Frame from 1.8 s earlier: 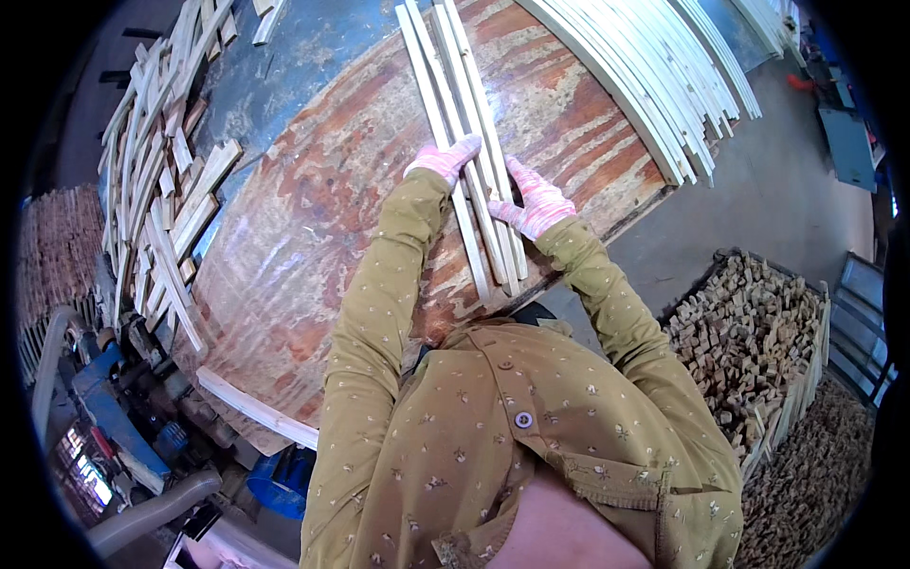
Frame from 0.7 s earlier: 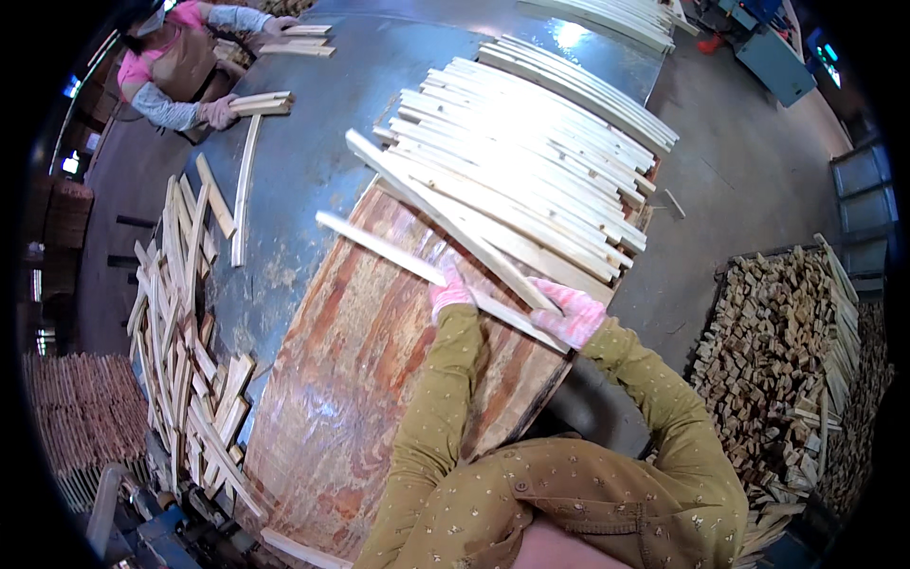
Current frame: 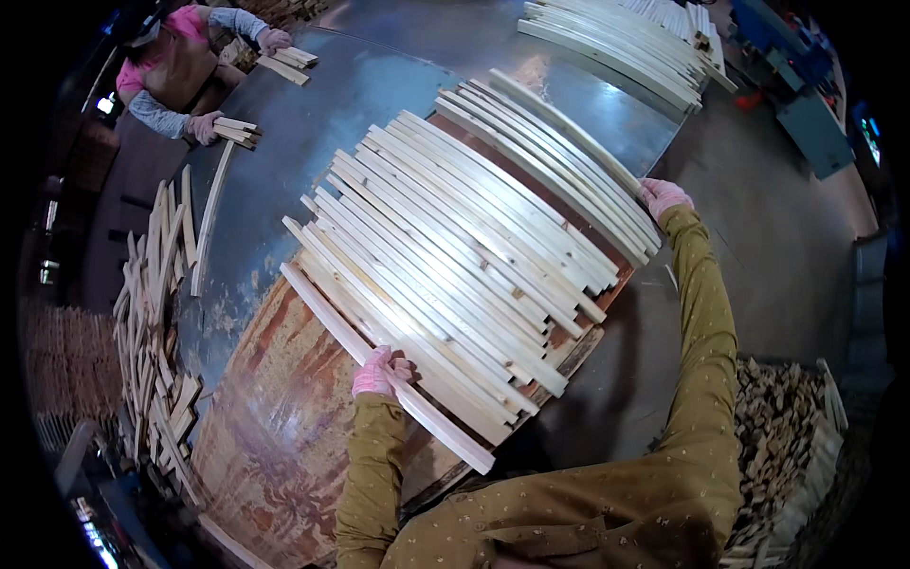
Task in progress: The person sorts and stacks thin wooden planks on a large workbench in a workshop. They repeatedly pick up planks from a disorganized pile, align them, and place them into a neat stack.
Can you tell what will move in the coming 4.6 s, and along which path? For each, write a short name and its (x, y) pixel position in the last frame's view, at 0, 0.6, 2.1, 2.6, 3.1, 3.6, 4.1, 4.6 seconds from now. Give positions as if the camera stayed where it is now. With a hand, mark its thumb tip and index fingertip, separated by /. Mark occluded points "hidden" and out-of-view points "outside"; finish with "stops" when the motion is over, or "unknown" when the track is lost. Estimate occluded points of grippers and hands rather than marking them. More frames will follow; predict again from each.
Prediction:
pale curved wooden plank: (572, 131) (577, 134) (744, 224) outside hidden hidden hidden hidden
pale curved wooden plank: (381, 370) (381, 355) (398, 360) (398, 360) (398, 360) (398, 360) hidden hidden
pale curved wooden plank: hidden hidden hidden hidden (241, 512) (245, 501) (195, 479) (201, 487)
pale curved wooden plank: hidden hidden hidden hidden hidden (172, 479) (178, 459) (235, 475)
left hand: (386, 347)/(396, 354) (375, 335)/(385, 343) (362, 369)/(371, 372) (424, 274)/(431, 297) (340, 433)/(352, 430) (276, 502)/(277, 490) (191, 466)/(180, 463) (282, 548)/(282, 523)
right hand: (644, 188)/(643, 181) (640, 184)/(636, 177) (731, 350)/(728, 344) outside (582, 486)/(600, 459) (296, 532)/(290, 506) (278, 523)/(268, 500) (246, 504)/(253, 486)

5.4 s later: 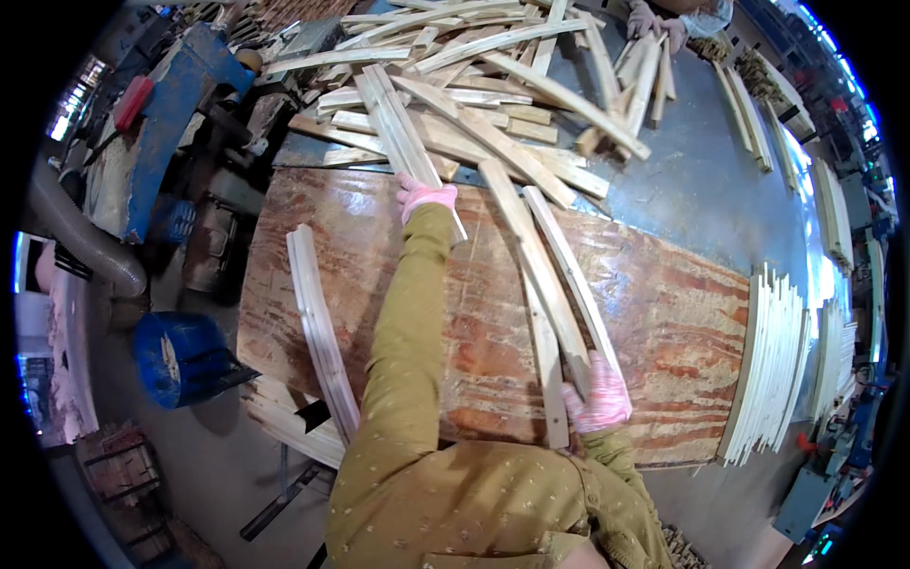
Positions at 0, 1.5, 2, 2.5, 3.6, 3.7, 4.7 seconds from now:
pale curved wooden plank: (545, 334) (541, 313) (454, 348) (434, 356) (474, 329) (476, 323) hidden
pale curved wooden plank: (539, 270) (607, 286) (607, 286) (575, 295) (575, 341) (579, 343) hidden
bunch of pale wooden planks: (405, 145) (460, 341) (431, 331) (416, 337) (562, 345) (568, 344) (738, 364)
left hand: (447, 191)/(393, 177) (490, 400)/(500, 388) (461, 405)/(416, 376) (447, 429)/(406, 389) (507, 393)/(487, 374) (510, 390)/(491, 373) (617, 352)/(615, 330)
right hand: (565, 391)/(599, 355) (534, 372)/(553, 347) (467, 398)/(464, 376) (593, 389)/(607, 355) (549, 382)/(554, 352) (556, 383)/(561, 353) (715, 413)/(735, 401)

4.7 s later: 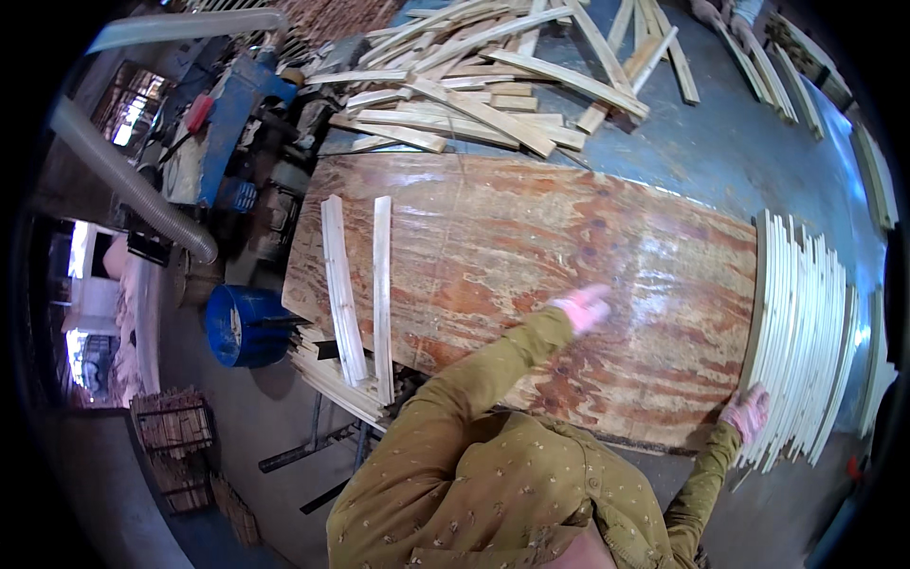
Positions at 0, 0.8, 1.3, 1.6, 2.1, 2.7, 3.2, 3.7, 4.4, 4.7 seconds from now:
pinkish curved wooden plank: (387, 134) (378, 128) (413, 183) (463, 223) (524, 238) (432, 254) (436, 260) (475, 265) (708, 305) (737, 318)
pale curved wooden plank: (481, 114) (444, 98) (494, 122) (567, 215) (581, 270) (503, 244) (520, 259) (707, 239) (849, 382) (841, 358)
pale knotty wooden plank: hidden (434, 130) (532, 186) (529, 272) (522, 270) (426, 247) (432, 257) (462, 252) (677, 301) (711, 317)
pale knotty wooden plank: hidden (487, 125) (554, 183) (565, 248) (537, 290) hidden hidden hidden hidden hidden
left hand: (606, 307)/(608, 287) (423, 134)/(414, 149) (463, 251)/(458, 240) (505, 279)/(496, 273) (543, 299)/(544, 293) (457, 305)/(424, 283) (454, 316)/(418, 293) (468, 321)/(442, 295) (644, 324)/(656, 328) (683, 332)/(700, 343)
right hand: (737, 397)/(761, 384) (498, 150)/(501, 103) (565, 207)/(556, 214) (582, 304)/(573, 289) (569, 329)/(595, 294) (523, 337)/(539, 305) (577, 310)/(538, 311) (672, 361)/(687, 349) (825, 446)/(828, 442) (829, 413)/(831, 408)

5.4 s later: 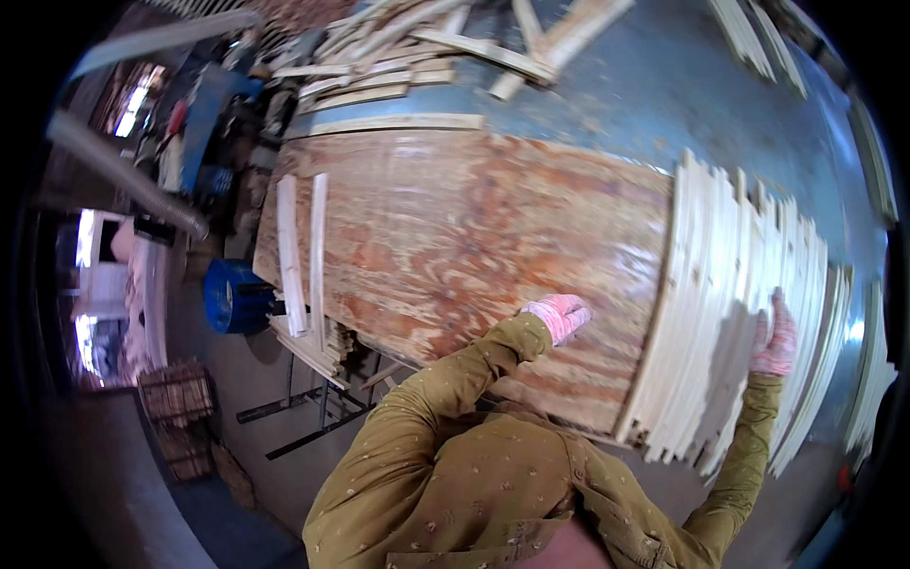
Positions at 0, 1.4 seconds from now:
left hand: (586, 314)/(584, 315) (365, 220)/(369, 222)
right hand: (762, 315)/(777, 292) (432, 269)/(449, 251)

